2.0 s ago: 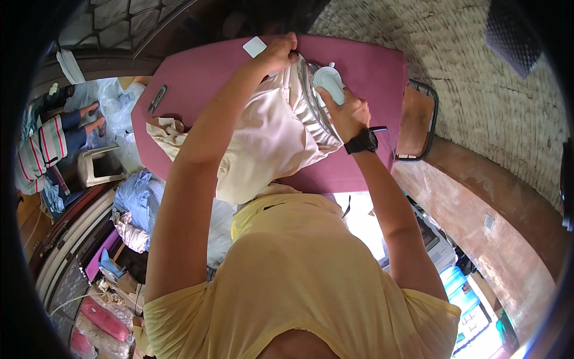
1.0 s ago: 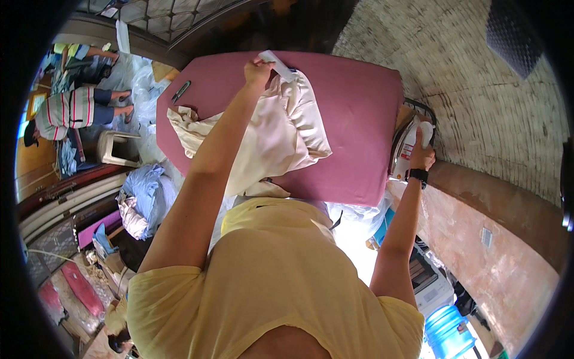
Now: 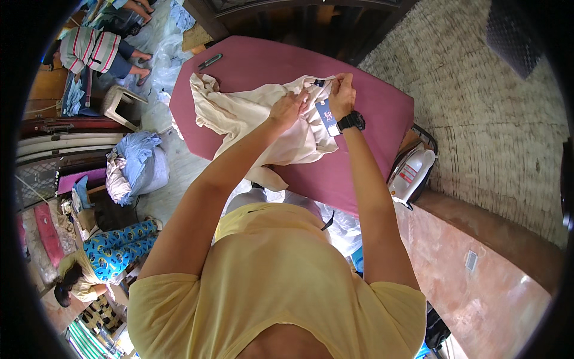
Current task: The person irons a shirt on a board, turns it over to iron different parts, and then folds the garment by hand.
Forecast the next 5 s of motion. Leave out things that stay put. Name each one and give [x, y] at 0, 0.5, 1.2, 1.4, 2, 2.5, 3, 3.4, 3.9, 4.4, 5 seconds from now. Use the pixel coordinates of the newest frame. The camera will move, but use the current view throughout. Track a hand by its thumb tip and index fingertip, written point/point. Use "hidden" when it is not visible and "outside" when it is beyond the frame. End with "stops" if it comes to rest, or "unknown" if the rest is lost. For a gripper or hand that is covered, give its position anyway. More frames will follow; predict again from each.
white clothes iron: [411, 175] [411, 175] [411, 175] [411, 175] [411, 175] [411, 175] [411, 175] [411, 175] [405, 184] [347, 197] [341, 183]
cream short-sleeved shirt: [269, 128] [223, 143] [153, 174] [152, 172] [138, 174] [160, 162] [270, 138] [278, 138] [277, 140] stops
left hand: [302, 104]/[304, 94] [277, 101]/[275, 89] [159, 111]/[152, 104] [164, 128]/[161, 119] [131, 92]/[125, 89] [123, 89]/[119, 84] [338, 108]/[337, 86] [333, 118]/[336, 91] [336, 117]/[336, 95] [338, 114]/[336, 95] [336, 112]/[333, 89]
right hand: [334, 80]/[338, 77] [312, 74]/[317, 70] [266, 113]/[263, 107] [251, 103]/[247, 95] [251, 163]/[252, 159] [243, 191]/[246, 188] [317, 175]/[316, 181] [360, 173]/[373, 186] [408, 172]/[410, 181] [328, 202]/[347, 203] [330, 184]/[348, 189]

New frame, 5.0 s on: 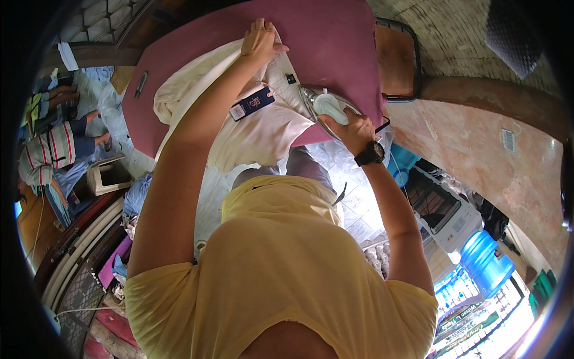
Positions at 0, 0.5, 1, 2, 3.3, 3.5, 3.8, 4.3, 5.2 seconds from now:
white clothes iron: [334, 113] [328, 105] [320, 91] [306, 65] [312, 79] [325, 103] [334, 111] [319, 87] [311, 78]
left hand: [286, 48]/[269, 30] [287, 46]/[271, 32] [282, 38]/[271, 29] [275, 30]/[274, 29] stops
right hand: [322, 120]/[344, 116] [318, 109]/[339, 107] [310, 96]/[333, 94] [296, 64]/[317, 63] [301, 74]/[320, 79] [319, 111]/[337, 106] [326, 120]/[342, 110] [312, 90]/[332, 90] [303, 81]/[325, 77]

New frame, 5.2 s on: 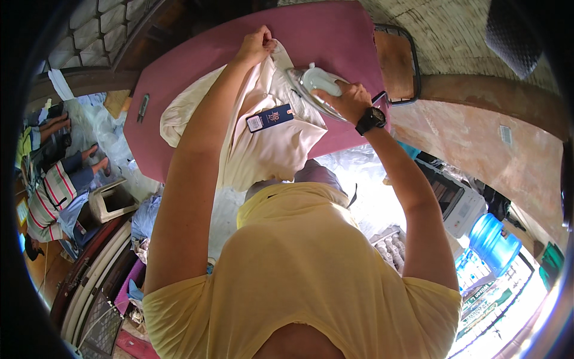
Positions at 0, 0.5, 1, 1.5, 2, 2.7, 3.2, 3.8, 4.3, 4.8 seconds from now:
white clothes iron: [322, 91] [320, 85] [317, 79] [308, 70] [389, 90] [403, 70] [406, 75] stops
cream short-sleeved shirt: [251, 123] [251, 122] [252, 121] [250, 121] [250, 122] [244, 125] [235, 132] [220, 143] [213, 169] [248, 125]
left hand: [274, 40]/[268, 39] [274, 40]/[269, 39] [274, 41]/[269, 39] [271, 40]/[267, 39] [272, 46]/[269, 41] [276, 81]/[267, 73] [197, 151]/[193, 149] [246, 124]/[246, 113] [164, 121]/[164, 119] [273, 50]/[270, 48]
right hand: [314, 95]/[333, 88] [310, 85]/[331, 81] [307, 77]/[326, 72] [299, 65]/[318, 67] [386, 75]/[396, 81] [389, 47]/[418, 47] [280, 73]/[275, 67] [267, 75]/[265, 66] [268, 154]/[271, 153] [347, 104]/[360, 101]

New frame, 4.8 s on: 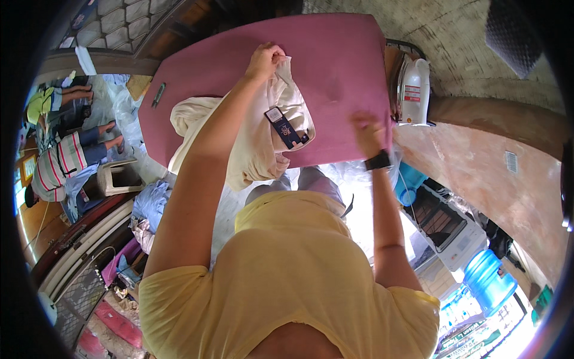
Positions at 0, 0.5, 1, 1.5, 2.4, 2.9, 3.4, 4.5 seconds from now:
white clothes iron: [413, 92] [411, 91] [327, 119] [317, 106] [302, 89] [302, 88] [327, 125] [301, 89]
left hand: [284, 56]/[281, 54] [284, 58]/[281, 56] [287, 57]/[284, 56] [279, 57]/[274, 55] [273, 57]/[277, 52] stops
right hand: [351, 117]/[365, 115] [412, 66]/[421, 78] [314, 126]/[334, 116] [304, 105]/[326, 100] [289, 82]/[313, 78] [289, 80]/[312, 79] [317, 129]/[336, 121] [291, 83]/[316, 83]

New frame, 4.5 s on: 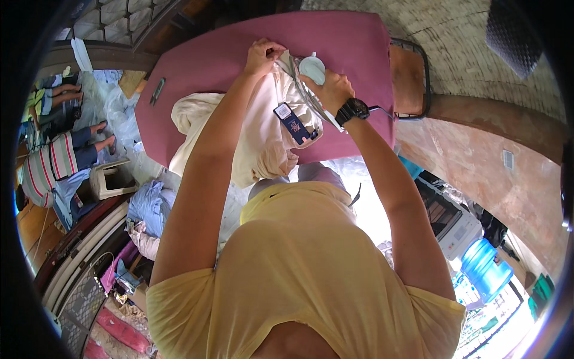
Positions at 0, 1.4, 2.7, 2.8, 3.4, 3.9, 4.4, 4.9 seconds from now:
white clothes iron: [316, 87] [331, 112] [415, 91] [414, 90] [416, 96] stops
cream short-sleeved shirt: [256, 125] [254, 125] [245, 127] [244, 127] [239, 128] [247, 126] stops
left hand: [279, 51]/[283, 47] [280, 51]/[284, 48] [191, 136]/[187, 130] [191, 132]/[187, 124] [184, 154]/[180, 148] [174, 142]/[170, 137] [216, 177]/[209, 174] [185, 172]/[176, 163]
right hand: [302, 80]/[324, 80] [318, 110]/[336, 104] [413, 65]/[425, 78] [413, 65]/[426, 77] [283, 162]/[288, 152] [340, 49]/[357, 35] [266, 183]/[272, 180] [296, 161]/[300, 152]

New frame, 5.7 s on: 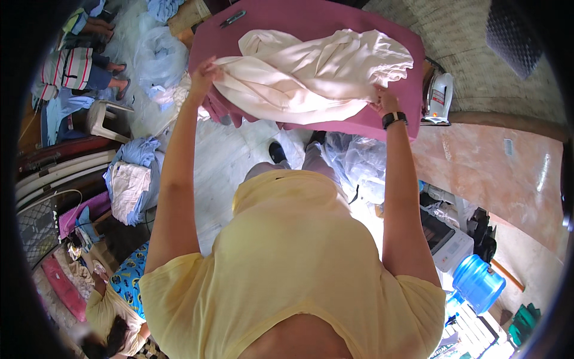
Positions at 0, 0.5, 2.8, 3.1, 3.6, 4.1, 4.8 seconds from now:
cream short-sleeved shirt: [307, 79] [302, 76] outside [329, 87] [283, 86] [276, 71] [276, 74]
right hand: [375, 88]/[372, 85] [365, 101]/[362, 98] unknown

